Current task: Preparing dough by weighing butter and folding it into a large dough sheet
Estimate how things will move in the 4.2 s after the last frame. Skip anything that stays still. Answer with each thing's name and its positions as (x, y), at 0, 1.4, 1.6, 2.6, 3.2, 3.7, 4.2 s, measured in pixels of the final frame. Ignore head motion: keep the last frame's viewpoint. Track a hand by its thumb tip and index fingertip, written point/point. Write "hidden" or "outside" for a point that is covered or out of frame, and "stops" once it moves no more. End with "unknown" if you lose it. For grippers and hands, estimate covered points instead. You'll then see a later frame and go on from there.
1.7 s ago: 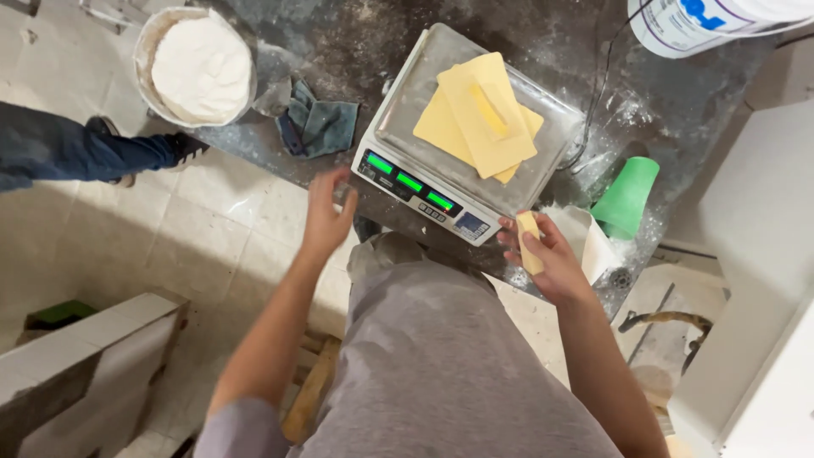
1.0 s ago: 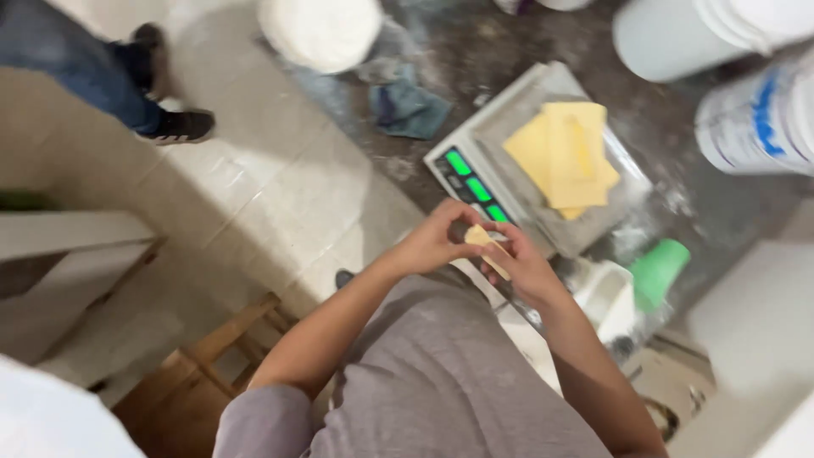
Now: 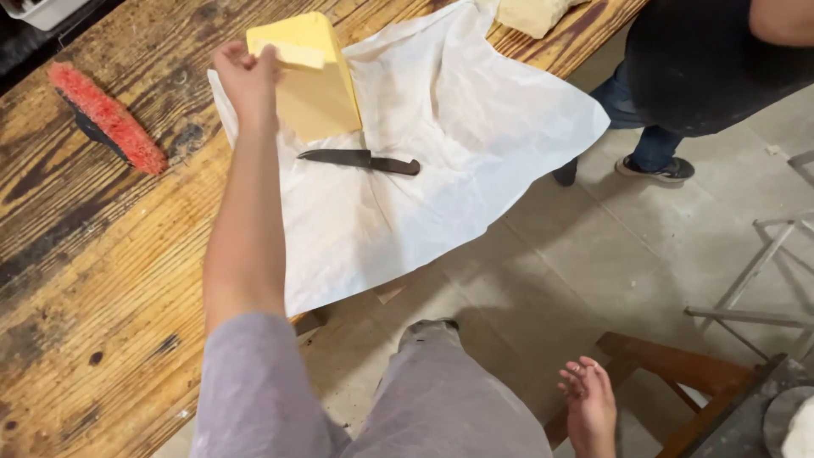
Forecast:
left hand: (271, 54)/(243, 53) outside outside outside outside outside outside
right hand: (594, 369)/(586, 361) outside outside outside outside outside outside

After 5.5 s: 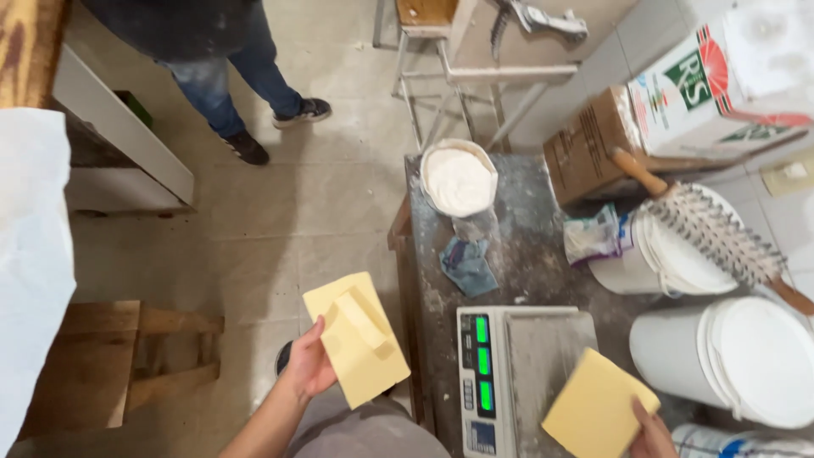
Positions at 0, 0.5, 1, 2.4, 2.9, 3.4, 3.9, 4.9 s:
narrow butter slab: (356, 340) (274, 294) (159, 213) hidden hidden outside outside outside
wide butter slab: (599, 407) (471, 311) (338, 210) outside outside outside outside outside
yellow-edged butter stick: (364, 319) (267, 269) (128, 180) hidden hidden outside outside outside
left hand: (323, 319)/(357, 310) (233, 278)/(261, 267) (111, 192)/(132, 177) unknown

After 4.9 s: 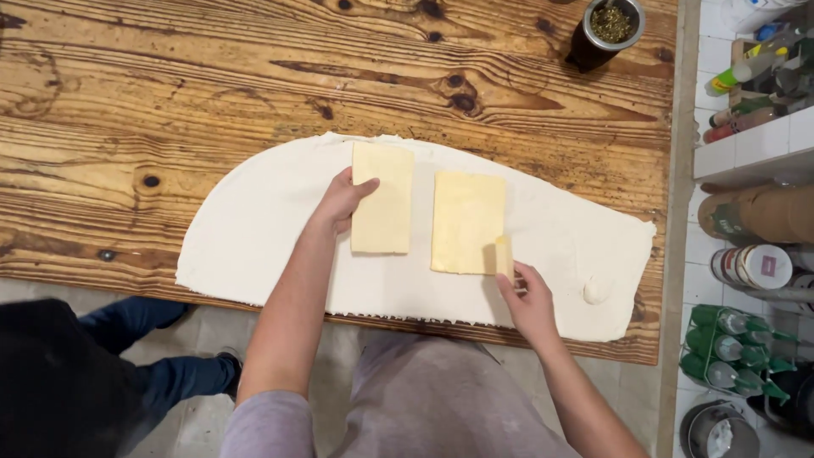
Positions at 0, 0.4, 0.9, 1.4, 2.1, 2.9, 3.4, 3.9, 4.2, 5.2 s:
wide butter slab: (468, 223) (468, 223) (466, 221) (466, 214) (452, 227) stops
yellow-edged butter stick: (504, 258) (539, 251) (544, 239) (544, 239) (549, 230) (411, 263) (414, 283) stops
small dough lump: (595, 291) (595, 291) (595, 291) (595, 291) (595, 291) (595, 291) (595, 291) (593, 278) (592, 271) (533, 303)
left hand: (383, 182)/(374, 171) (379, 182)/(347, 160) (364, 235)/(354, 216) (332, 274)/(331, 261) (366, 380)/(366, 364) outside outside (449, 456)/(438, 437) (494, 406)/(483, 387) (543, 369)/(513, 330)
right hand: (497, 277)/(505, 263) (525, 264)/(552, 249) (466, 238)/(510, 214) (491, 220)/(500, 211) (539, 236)/(551, 207) (414, 263)/(402, 242) (540, 293)/(556, 272) (586, 263)/(608, 239) (583, 288)/(589, 257) (526, 280)/(519, 271)

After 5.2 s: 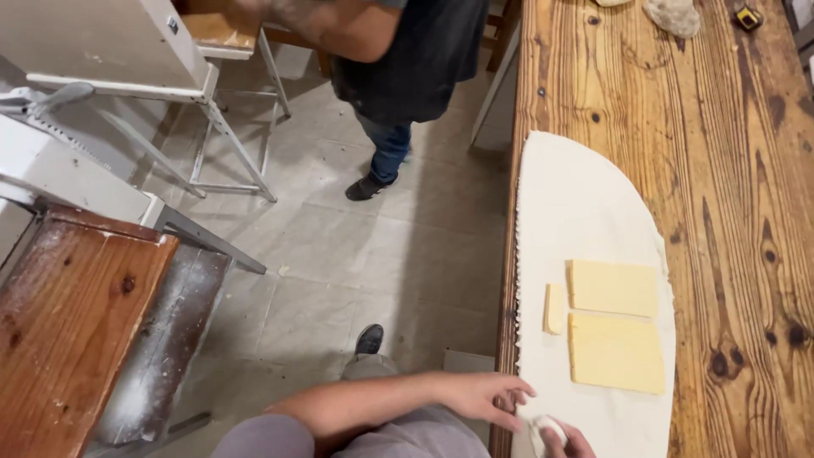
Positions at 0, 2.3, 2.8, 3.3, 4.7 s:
small dough lump: (544, 430) (463, 317) (472, 323) hidden (656, 444)
left hand: (516, 425)/(532, 401) (463, 323)/(464, 309) (470, 328)/(478, 328) (481, 371)/(494, 355) outside/(644, 440)

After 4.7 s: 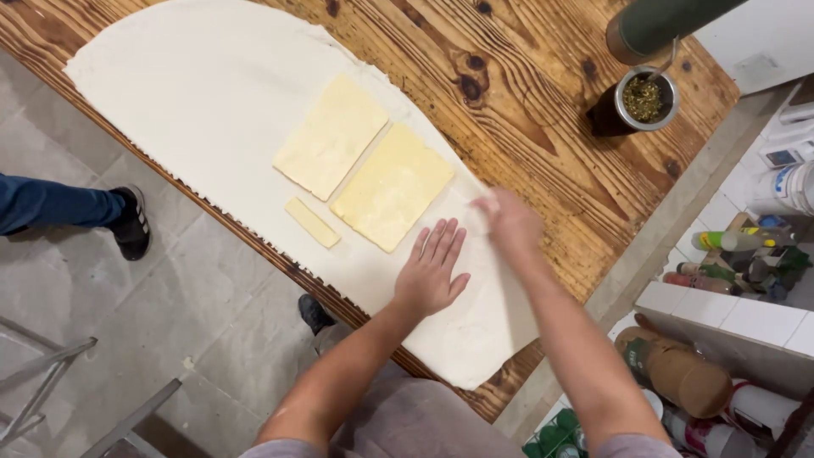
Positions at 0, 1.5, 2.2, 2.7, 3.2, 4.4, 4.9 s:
large dough sheet: (324, 172) (324, 172) (324, 172) (349, 188) (338, 193) (301, 134) (291, 152)
left hand: (469, 275)/(464, 232) (443, 365)/(455, 336) unknown

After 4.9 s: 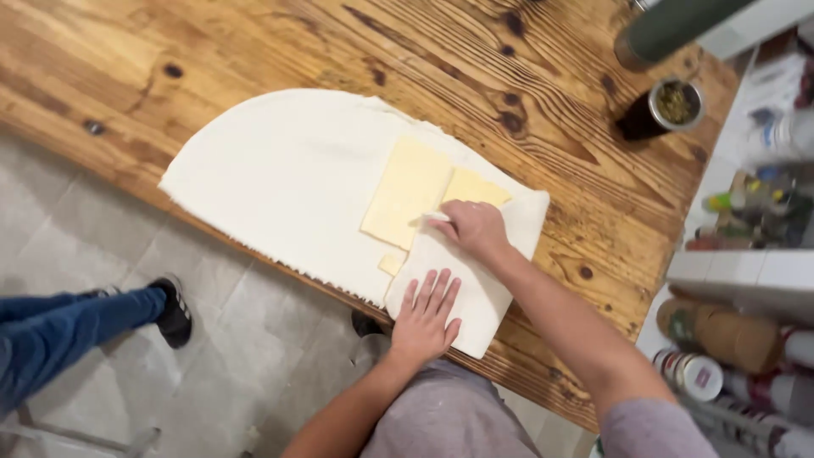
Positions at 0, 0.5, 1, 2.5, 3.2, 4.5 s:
large dough sheet: (369, 216) (365, 217) (366, 207) (385, 226) (365, 206) (422, 229)
left hand: (461, 319)/(461, 282) (463, 308)/(462, 275) (473, 293)/(481, 257) (232, 182)/(181, 170) (256, 174)/(215, 146) (443, 267)/(431, 231)
right hand: (437, 212)/(451, 200) (457, 144)/(472, 128) (510, 196)/(521, 190) (296, 108)/(317, 92) (250, 68)/(263, 54) (419, 141)/(437, 138)

